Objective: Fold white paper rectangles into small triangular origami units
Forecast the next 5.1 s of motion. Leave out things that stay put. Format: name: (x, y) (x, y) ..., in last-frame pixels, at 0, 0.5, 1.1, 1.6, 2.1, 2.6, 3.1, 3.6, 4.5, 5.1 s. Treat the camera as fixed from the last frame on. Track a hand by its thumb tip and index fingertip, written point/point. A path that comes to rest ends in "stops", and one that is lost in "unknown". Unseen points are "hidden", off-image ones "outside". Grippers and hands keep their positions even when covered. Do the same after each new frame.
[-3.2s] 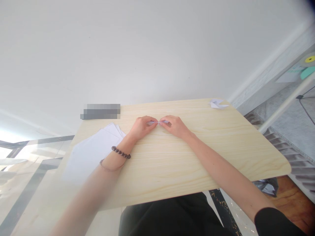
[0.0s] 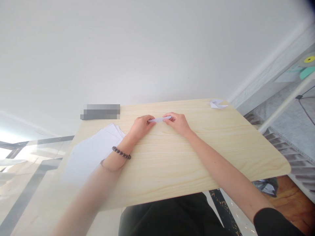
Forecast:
left hand: (154, 123)/(155, 121) (153, 121)/(154, 119) (154, 124)/(156, 123) (155, 123)/(156, 122) (156, 125)/(156, 124) (155, 125)/(154, 122) (157, 125)/(157, 124) (159, 128)/(159, 123) (160, 128)/(159, 124) (158, 125)/(157, 125)
right hand: (165, 120)/(163, 118) (164, 120)/(163, 119) (165, 121)/(162, 121) (164, 122)/(162, 122) (164, 124)/(163, 125) (164, 124)/(162, 123) (163, 125)/(161, 123) (162, 127)/(160, 125) (161, 127)/(159, 124) (164, 124)/(162, 121)

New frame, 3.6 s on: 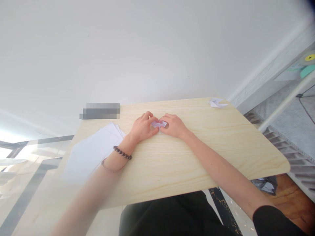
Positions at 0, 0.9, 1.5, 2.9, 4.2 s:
folded white origami unit: (159, 125) (159, 124) (160, 121) (159, 119) (170, 114)
left hand: (158, 127)/(159, 122) (159, 127)/(159, 123) (158, 125)/(157, 124) (154, 121)/(152, 117) (157, 125)/(158, 117)
right hand: (162, 127)/(160, 124) (161, 126)/(159, 123) (163, 123)/(162, 121) (164, 119)/(165, 118) (178, 110)/(175, 112)

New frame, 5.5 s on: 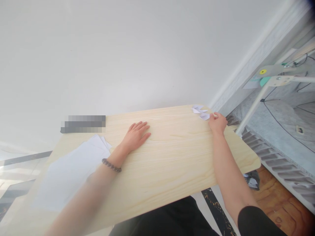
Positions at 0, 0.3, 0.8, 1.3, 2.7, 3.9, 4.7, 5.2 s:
small white paper rectangle: hidden hidden hidden (97, 151) (137, 146) (143, 129) (145, 135) (146, 135)
right hand: (212, 115)/(214, 113) (207, 116)/(211, 112) (156, 127)/(154, 125) (148, 128)/(146, 127) (152, 127)/(150, 128) (151, 126)/(149, 124) (154, 127)/(147, 126) (154, 125)/(148, 122)

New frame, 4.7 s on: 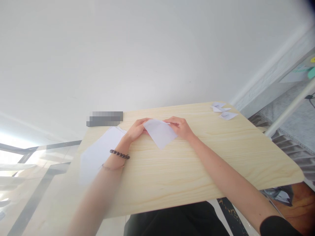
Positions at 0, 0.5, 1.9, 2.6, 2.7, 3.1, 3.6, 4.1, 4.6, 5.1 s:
left hand: (150, 119)/(156, 122) (157, 127)/(160, 128) (156, 124)/(157, 123) (154, 122)/(155, 121) (154, 122)/(155, 121) (154, 122)/(155, 122) (154, 122)/(155, 122) stops

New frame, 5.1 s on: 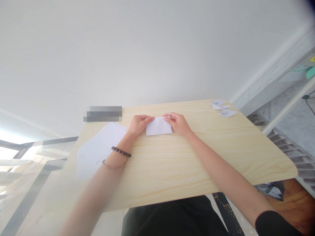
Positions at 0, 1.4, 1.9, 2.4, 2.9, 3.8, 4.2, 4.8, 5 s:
small white paper rectangle: (159, 126) (159, 131) (157, 130) (157, 128) (157, 131) (166, 129) (160, 132) (164, 131) (161, 132)
right hand: (166, 119)/(163, 117) (161, 123)/(160, 125) (165, 123)/(163, 124) (170, 121)/(169, 123) (161, 123)/(159, 125) (169, 120)/(168, 124) (163, 124)/(162, 127) (167, 122)/(166, 125) (163, 123)/(163, 127)

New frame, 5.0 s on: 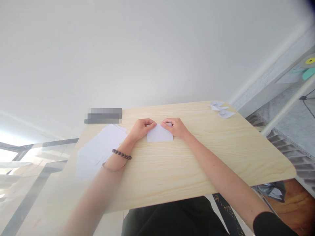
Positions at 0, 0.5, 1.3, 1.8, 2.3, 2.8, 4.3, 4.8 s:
right hand: (163, 125)/(162, 128) (173, 120)/(173, 124) (167, 123)/(167, 126) (166, 125)/(165, 127) (164, 124)/(163, 127) (163, 126)/(161, 127) (164, 126)/(163, 128) (171, 122)/(169, 125)

